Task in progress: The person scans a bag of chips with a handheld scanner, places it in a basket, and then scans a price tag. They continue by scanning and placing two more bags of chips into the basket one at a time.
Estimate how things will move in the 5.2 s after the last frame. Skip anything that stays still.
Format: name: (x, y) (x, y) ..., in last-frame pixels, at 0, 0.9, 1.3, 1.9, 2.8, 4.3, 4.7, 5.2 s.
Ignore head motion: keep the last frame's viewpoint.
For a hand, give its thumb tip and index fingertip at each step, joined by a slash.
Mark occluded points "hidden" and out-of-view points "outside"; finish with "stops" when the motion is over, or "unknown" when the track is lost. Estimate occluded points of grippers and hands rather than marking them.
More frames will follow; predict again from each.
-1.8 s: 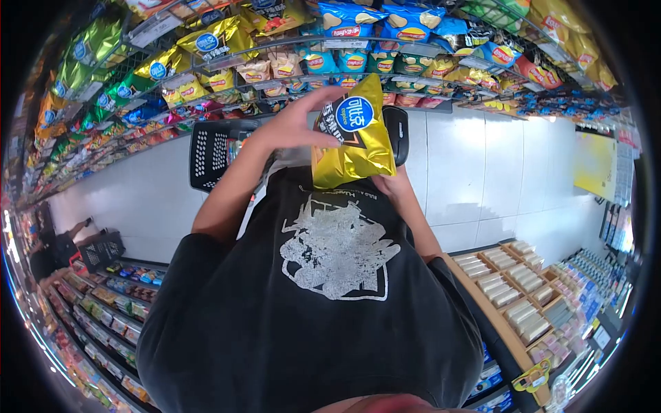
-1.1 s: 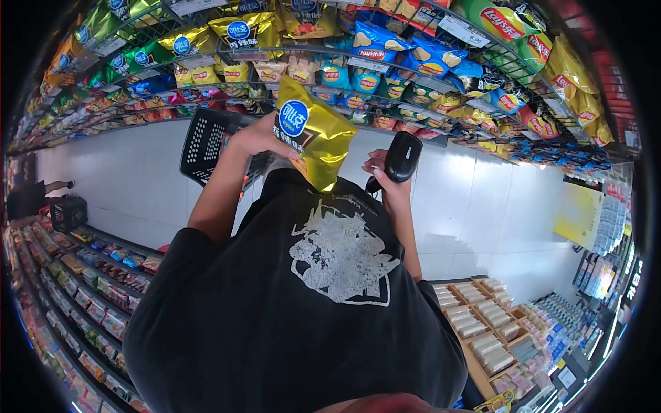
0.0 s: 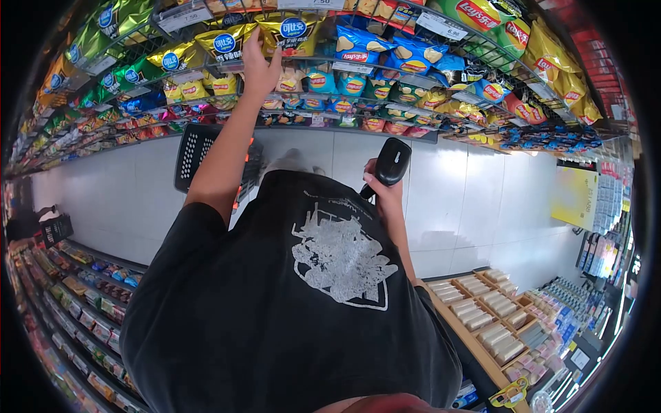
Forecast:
black handheld barcode scanner: (391, 162) (312, 138) (223, 134) (70, 234) (92, 257) (108, 261) (111, 253) (121, 222)
black shopping basket with orange handle: (205, 158) (205, 158) (205, 158) (205, 158) (205, 158) (204, 171) (218, 173) (244, 171)
left hand: (281, 47)/(261, 30) (320, 161)/(323, 142) (243, 153)/(242, 144) (80, 234)/(83, 224) (105, 257)/(107, 250) (117, 280)/(127, 276) (121, 271)/(129, 269) (129, 244)/(137, 241)
right hand: (365, 179)/(372, 164) (301, 163)/(315, 128) (272, 157)/(276, 137) (256, 180)/(256, 171) (372, 155)/(376, 161) (226, 171)/(225, 171) (248, 166)/(250, 165) (294, 166)/(303, 166)

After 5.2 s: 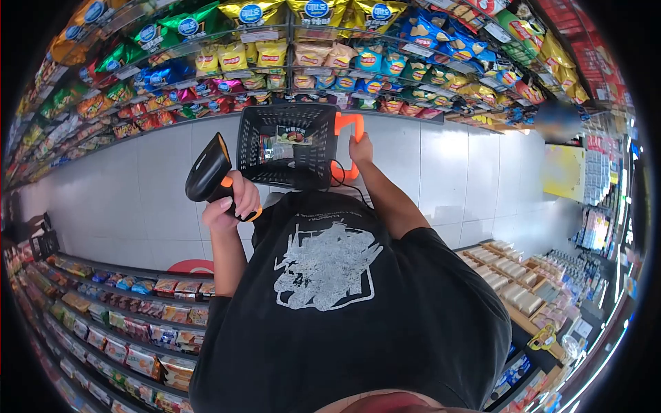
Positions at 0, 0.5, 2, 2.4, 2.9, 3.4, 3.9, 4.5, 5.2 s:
black handheld barcode scanner: (211, 172) (303, 147) (422, 173) (353, 158) (416, 141) (480, 160) (500, 150) (525, 132) (524, 139)
black shopping basket with orange handle: (289, 146) (331, 146) (424, 174) (434, 177) (472, 179) (499, 184) (510, 184) (511, 180) (523, 175)
left hand: (227, 202)/(233, 199) (312, 177)/(309, 175) (423, 196)/(418, 185) (365, 184)/(361, 180) (429, 166)/(422, 163) (484, 179)/(483, 176) (501, 169)/(501, 165) (526, 148)/(526, 145) (528, 150)/(526, 149)
right hand: (354, 136)/(360, 136) (398, 153)/(401, 156) (434, 244)/(439, 238) (426, 227)/(427, 229) (456, 182)/(459, 180) (486, 181)/(485, 180) (498, 183)/(496, 185) (490, 191)/(488, 192) (503, 170)/(500, 172)

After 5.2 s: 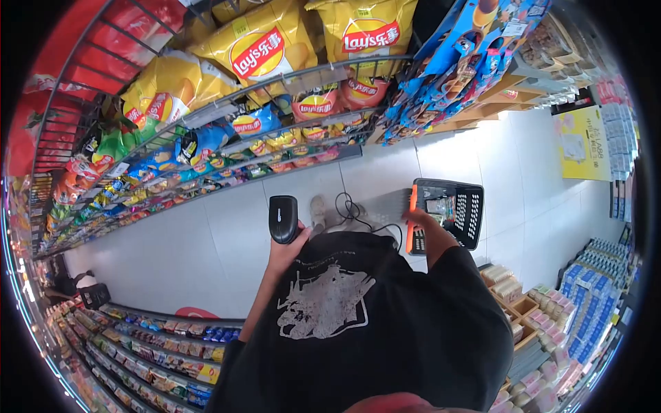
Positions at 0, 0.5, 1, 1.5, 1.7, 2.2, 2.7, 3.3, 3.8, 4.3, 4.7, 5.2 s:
black handheld barcode scanner: (283, 219) (260, 237) (219, 222) (246, 190) (253, 191) (231, 198) (204, 218) (227, 220) (251, 225) stops
black shopping basket with orange handle: (445, 215) (433, 205) (414, 211) (396, 216) (392, 218) (334, 234) stops
red Lay's chip bag: (316, 103) (316, 103) (316, 103) (316, 103) (316, 103) (316, 103) (303, 104) (294, 158) (307, 190) (307, 183) (311, 186) (299, 195)
left hand: (308, 230)/(302, 230) (284, 241)/(279, 241) (242, 228)/(239, 229) (263, 207)/(260, 204) (268, 210)/(266, 206) (249, 215)/(247, 213) (224, 226)/(222, 225) (237, 237)/(235, 230) (251, 246)/(254, 225) stops
right hand: (401, 217)/(404, 218) (379, 209)/(382, 211) (363, 212)/(364, 213) (369, 224)/(369, 228) (363, 226)/(370, 226) (301, 109)/(332, 82) (290, 105)/(320, 78) (292, 167)/(310, 147) (319, 200)/(327, 147) (317, 179)/(327, 143) (318, 186)/(331, 152) (300, 198)/(309, 155)

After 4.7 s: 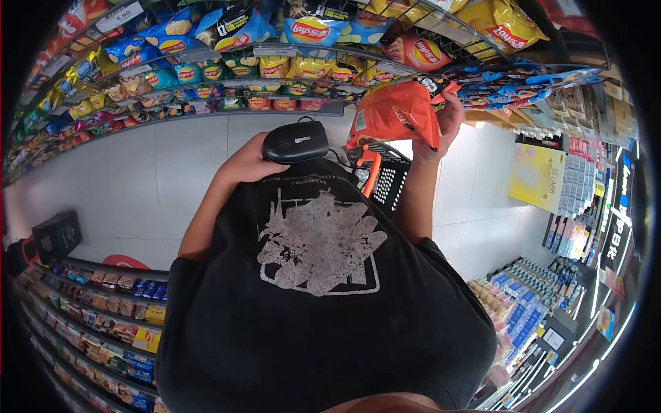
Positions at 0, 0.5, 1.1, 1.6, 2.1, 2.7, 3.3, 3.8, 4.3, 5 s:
black handheld barcode scanner: (295, 142) (292, 144) (288, 149) (291, 150) (293, 148) (290, 145) (290, 145) (292, 147) (287, 138) (282, 132)
red Lay's chip bag: (399, 114) (391, 117) (378, 112) (381, 112) (382, 109) (379, 105) (380, 105) (379, 104) (406, 73) (399, 49)
left hand: (288, 169)/(297, 141) (285, 168)/(294, 143) (283, 171)/(290, 152) (284, 173)/(293, 151) (285, 170)/(294, 148) (279, 168)/(289, 149) (279, 168)/(288, 148) (280, 171)/(288, 152) (278, 162)/(287, 131) (277, 157)/(282, 135)
right hand: (428, 115)/(447, 91) (419, 118)/(432, 84) (403, 112)/(417, 77) (410, 113)/(423, 78) (405, 107)/(422, 76) (397, 101)/(417, 74) (400, 102)/(421, 76) (397, 101)/(419, 75) (421, 81)/(457, 79) (389, 56)/(440, 63)

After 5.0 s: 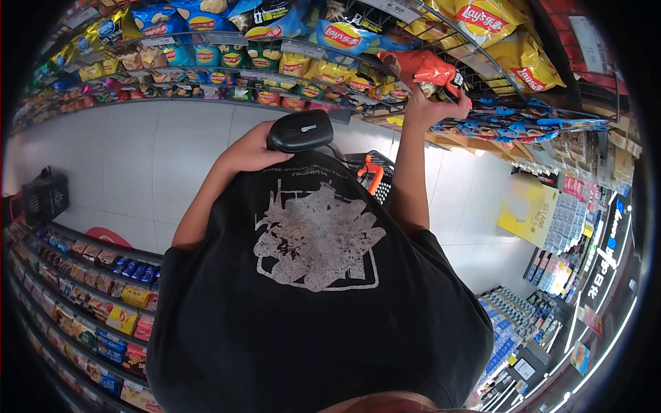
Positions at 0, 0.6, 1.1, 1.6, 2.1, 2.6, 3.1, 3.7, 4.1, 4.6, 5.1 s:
black handheld barcode scanner: (301, 131) (303, 130) (299, 129) (304, 124) (300, 119) (292, 123) (298, 121) (320, 145) (321, 150) (320, 131) (305, 129)
red Lay's chip bag: (426, 71) (400, 53) (402, 52) (408, 55) stops
yellow Lay's chip bag: (526, 65) (526, 65) (526, 65) (538, 64) (539, 74) (547, 85) (545, 121) (469, 146) (463, 146) (560, 143) (558, 83)
left hand: (292, 156)/(299, 134) (293, 157)/(302, 136) (293, 156)/(299, 134) (301, 149)/(306, 128) (298, 145)/(301, 124) (291, 150)/(292, 130) (296, 148)/(298, 126) (308, 171)/(314, 135) (309, 178)/(320, 144) (316, 158)/(323, 135) (301, 161)/(306, 126)
right hand: (414, 76)/(461, 91) (392, 62)/(431, 53) (398, 64)/(436, 56) (512, 45)/(552, 56) (539, 78)/(557, 95) (565, 107)/(570, 122) (546, 148)/(546, 162) (500, 175)/(501, 177) (492, 175)/(493, 176) (580, 194)/(577, 199) (569, 102)/(570, 107)

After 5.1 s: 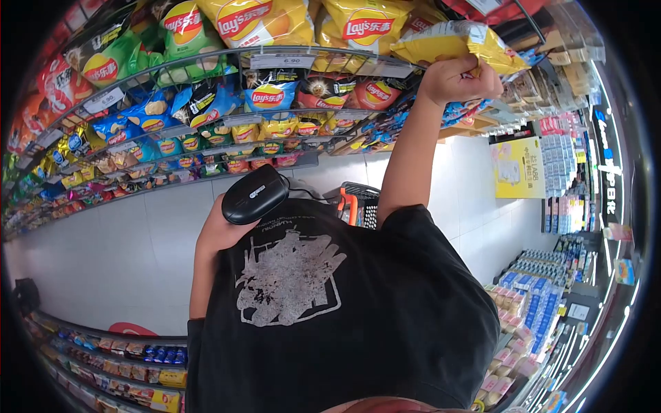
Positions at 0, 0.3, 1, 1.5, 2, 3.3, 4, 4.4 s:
black handheld barcode scanner: (255, 194) (253, 194) (261, 197) (273, 205) (270, 205) (275, 200) (288, 253) (279, 307)
black shopping basket with orange handle: (359, 205) (359, 205) (359, 205) (359, 205) (359, 205) (363, 219) (365, 229) (367, 241)
yellow Lay's chip bag: (460, 45) (434, 40) (424, 39) (411, 48) (412, 45) (421, 68) hidden hidden
left hand: (261, 221)/(256, 191) (257, 222)/(255, 194) (265, 221)/(264, 205) (271, 228)/(273, 210) (270, 229)/(270, 208) (275, 223)/(277, 206) (288, 277)/(286, 259) (281, 323)/(277, 311)
right hand: (476, 57)/(479, 61) (440, 39)/(448, 38) (417, 36)/(453, 26) (408, 30)/(444, 18) (407, 31)/(449, 19) (345, 217)/(351, 218) (338, 233)/(339, 235) (337, 240)/(338, 242)

